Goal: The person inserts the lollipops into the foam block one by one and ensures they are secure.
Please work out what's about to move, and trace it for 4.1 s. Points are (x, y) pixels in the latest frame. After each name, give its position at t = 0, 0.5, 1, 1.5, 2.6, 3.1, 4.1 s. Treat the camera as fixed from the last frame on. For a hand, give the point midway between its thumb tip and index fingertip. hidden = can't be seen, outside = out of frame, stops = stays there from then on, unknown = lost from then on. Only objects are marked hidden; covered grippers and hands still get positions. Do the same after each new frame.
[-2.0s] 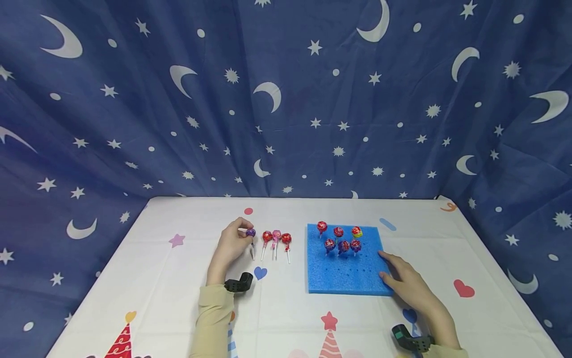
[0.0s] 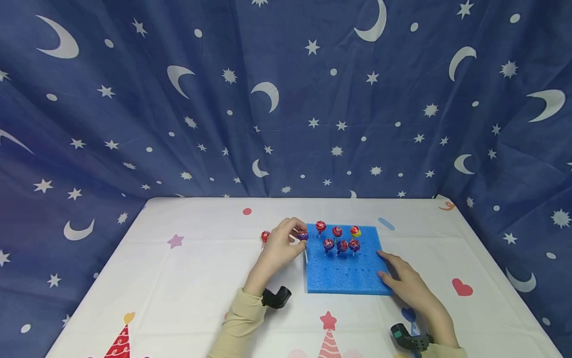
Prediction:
purple-wrapped lollipop: (303, 238) (316, 244) (332, 250) (347, 253) (372, 254) (374, 256) (374, 261)
left hand: (304, 236) (319, 243) (335, 249) (352, 252) (376, 256) (377, 257) (377, 260)

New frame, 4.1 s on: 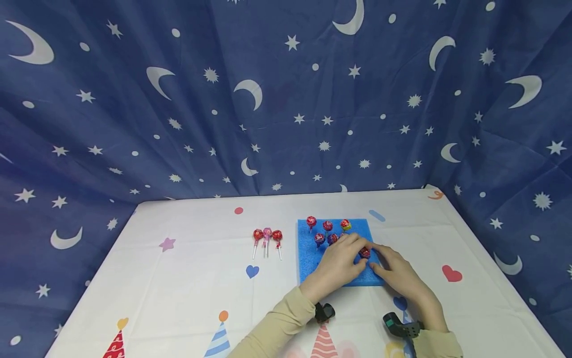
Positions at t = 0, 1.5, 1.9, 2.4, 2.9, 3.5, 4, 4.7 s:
left hand: (367, 253) (331, 243) (305, 230) (280, 226) (263, 226) (258, 231) stops

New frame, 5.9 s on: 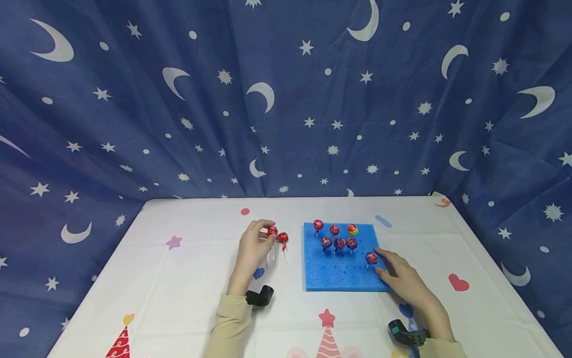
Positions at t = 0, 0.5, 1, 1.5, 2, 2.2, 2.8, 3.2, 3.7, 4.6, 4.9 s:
red-wrapped lollipop: (272, 234) (283, 232) (298, 237) (318, 246) (335, 257) (341, 257) (356, 257) (357, 256) (357, 256) (358, 258) (358, 260)
left hand: (275, 230) (286, 230) (300, 235) (320, 245) (338, 256) (343, 257) (358, 256) stops

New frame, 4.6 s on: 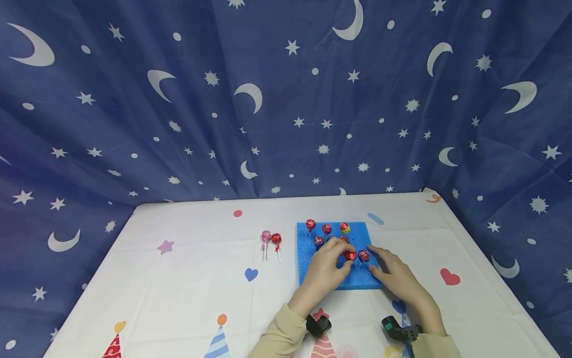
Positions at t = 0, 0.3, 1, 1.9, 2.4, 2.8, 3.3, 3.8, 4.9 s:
left hand: (353, 256) (352, 257) (348, 256) (321, 236) (293, 228) (276, 228) (267, 231) (266, 233) (266, 236)

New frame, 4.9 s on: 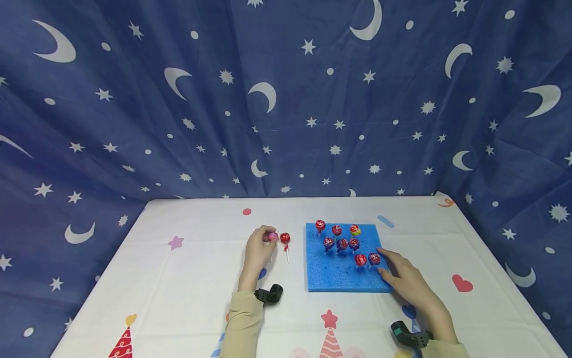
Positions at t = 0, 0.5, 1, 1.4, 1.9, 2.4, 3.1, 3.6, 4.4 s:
pink-wrapped lollipop: (273, 237) (276, 237) (281, 232) (291, 231) (307, 235) (319, 241) (331, 247) (334, 250) (338, 253)
left hand: (275, 236) (278, 235) (283, 229) (293, 229) (309, 233) (323, 239) (335, 247) (337, 250) (341, 253)

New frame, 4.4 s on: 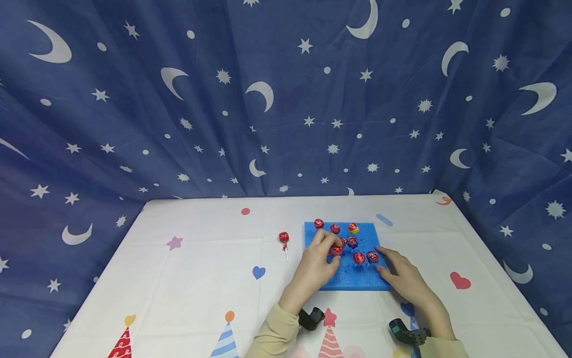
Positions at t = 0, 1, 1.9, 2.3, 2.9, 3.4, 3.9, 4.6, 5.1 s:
left hand: (339, 252) (341, 253) (340, 252) (332, 242) (309, 231) (290, 229) (284, 232) (285, 235) (285, 237)

